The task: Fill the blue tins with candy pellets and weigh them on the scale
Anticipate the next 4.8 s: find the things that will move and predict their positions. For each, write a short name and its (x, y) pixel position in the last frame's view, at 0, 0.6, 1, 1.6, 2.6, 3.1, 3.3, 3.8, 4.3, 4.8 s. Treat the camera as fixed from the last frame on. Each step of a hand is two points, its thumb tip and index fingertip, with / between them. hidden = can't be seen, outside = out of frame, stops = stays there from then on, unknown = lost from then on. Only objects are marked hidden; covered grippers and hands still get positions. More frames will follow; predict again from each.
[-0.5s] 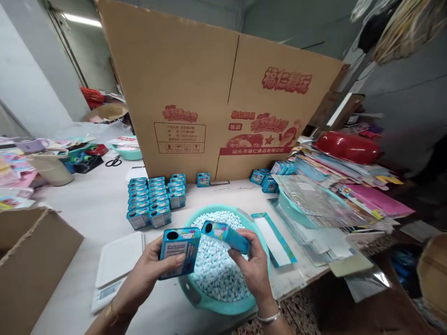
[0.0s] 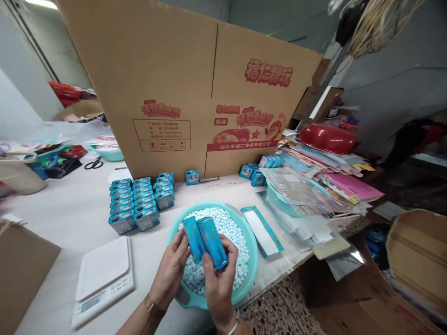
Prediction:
blue candy tin: (212, 243) (177, 258) (174, 248) (198, 236) (198, 230) (196, 232) (194, 231) (196, 231) (198, 236) (198, 233)
blue candy tin: (194, 239) (173, 240) (169, 232) (201, 247) (202, 239) (200, 242) (198, 240) (199, 242) (201, 247) (202, 239)
left hand: (192, 235)/(194, 224) (170, 238)/(172, 233) (167, 231)/(167, 228) (195, 257)/(199, 234) (202, 248)/(200, 222) (200, 247)/(196, 221) (200, 247)/(195, 222) (199, 249)/(193, 221) (199, 251)/(196, 222) (199, 243)/(194, 233)
right hand: (209, 256)/(219, 241) (196, 279)/(191, 252) (185, 281)/(181, 272) (229, 225)/(226, 217) (210, 211)/(210, 212) (208, 209)/(208, 210) (207, 209)/(207, 211) (204, 212)/(204, 215) (206, 214)/(204, 218) (199, 212)/(201, 212)

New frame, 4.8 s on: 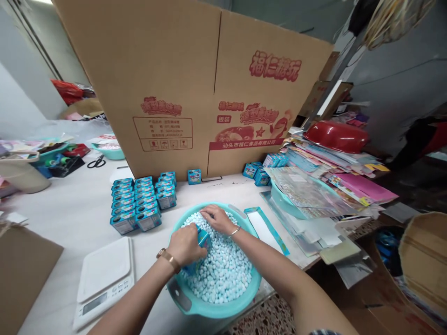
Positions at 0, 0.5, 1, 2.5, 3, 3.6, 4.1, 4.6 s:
blue candy tin: (200, 234) (202, 229) (201, 230) (204, 224) (203, 226) (197, 234) (180, 243) (203, 237)
blue candy tin: (204, 241) (207, 238) (205, 239) (205, 236) (204, 238) (199, 251) (176, 266) (205, 253)
left hand: (201, 246)/(196, 234) (208, 245)/(200, 220) (203, 244)/(199, 217) (201, 242)/(200, 214) (196, 247)/(201, 220) (200, 259)/(196, 228) (183, 270)/(176, 233) (196, 264)/(199, 230)
right hand: (202, 213)/(203, 213) (211, 209)/(210, 214) (208, 206)/(208, 210) (216, 200)/(206, 207) (209, 212)/(199, 213) (215, 211)/(203, 214) (210, 255)/(206, 243) (229, 211)/(230, 215)

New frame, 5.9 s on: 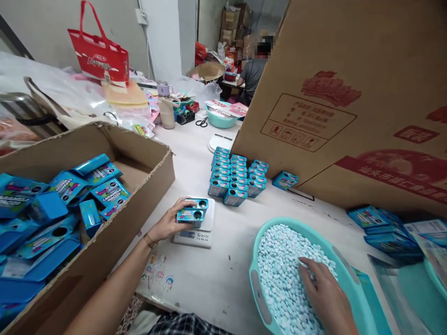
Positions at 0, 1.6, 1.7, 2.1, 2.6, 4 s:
blue candy tin: (196, 204) (199, 205) (199, 205) (195, 205) (190, 205) (208, 208)
blue candy tin: (190, 217) (202, 273) stops
left hand: (194, 224)/(197, 205) (181, 216)/(168, 195) (187, 214)/(176, 191) (197, 215)/(192, 194) (195, 211)/(196, 201) (204, 213)/(205, 204)

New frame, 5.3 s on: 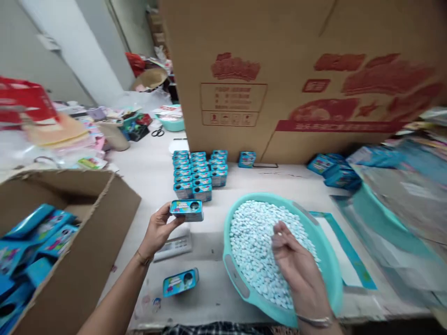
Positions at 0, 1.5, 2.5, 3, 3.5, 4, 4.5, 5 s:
blue candy tin: (186, 210) (163, 220) (163, 220) (163, 220) (163, 220) (168, 218) (164, 220) (160, 222)
left hand: (185, 217)/(184, 208) (155, 231)/(145, 209) (160, 229)/(153, 209) (160, 230)/(153, 210) (152, 225)/(145, 204) (169, 224)/(169, 202) (163, 229)/(158, 202) (154, 235)/(147, 208)
right hand: (279, 233)/(283, 223) (214, 205)/(216, 210) (163, 208)/(158, 205) (159, 208)/(152, 205) (241, 207)/(241, 197) (295, 229)/(294, 219) (200, 209)/(194, 208) (162, 218)/(150, 208)

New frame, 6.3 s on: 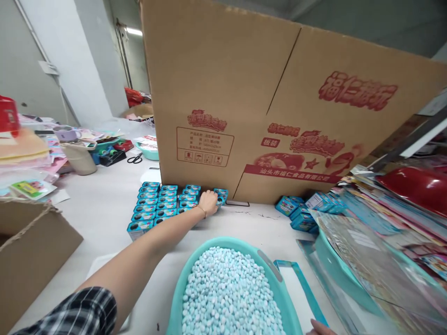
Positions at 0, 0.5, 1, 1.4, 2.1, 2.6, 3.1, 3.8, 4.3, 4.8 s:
blue candy tin: outside outside outside outside (94, 276) (98, 272) (97, 273) (101, 273) (159, 280) (218, 292)
handful of pale blue candy pellets: hidden hidden hidden hidden hidden (257, 308) (218, 274) (146, 246) (236, 302) (233, 304)

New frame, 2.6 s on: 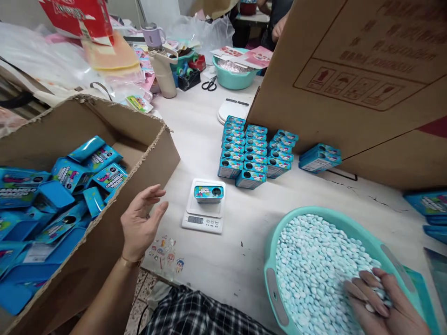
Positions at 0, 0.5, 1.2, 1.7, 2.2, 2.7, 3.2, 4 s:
blue candy tin: (209, 194) (209, 195) (207, 193) (302, 241) (368, 282) (368, 265) (200, 195) (198, 194)
handful of pale blue candy pellets: (378, 298) (351, 255) (264, 192) (374, 293) (351, 282) (342, 271) hidden hidden
left hand: (166, 202)/(158, 186) (211, 206)/(208, 181) (209, 201)/(206, 188) (299, 250)/(311, 238) (354, 281)/(384, 280) (349, 268)/(376, 259) (201, 199)/(197, 185) (173, 202)/(169, 183)
right hand: (374, 274)/(383, 274) (351, 235)/(358, 242) (264, 170)/(264, 180) (402, 282)/(384, 280) (358, 262)/(363, 264) (356, 259)/(359, 257) (353, 270)/(356, 266) (337, 244)/(338, 246)

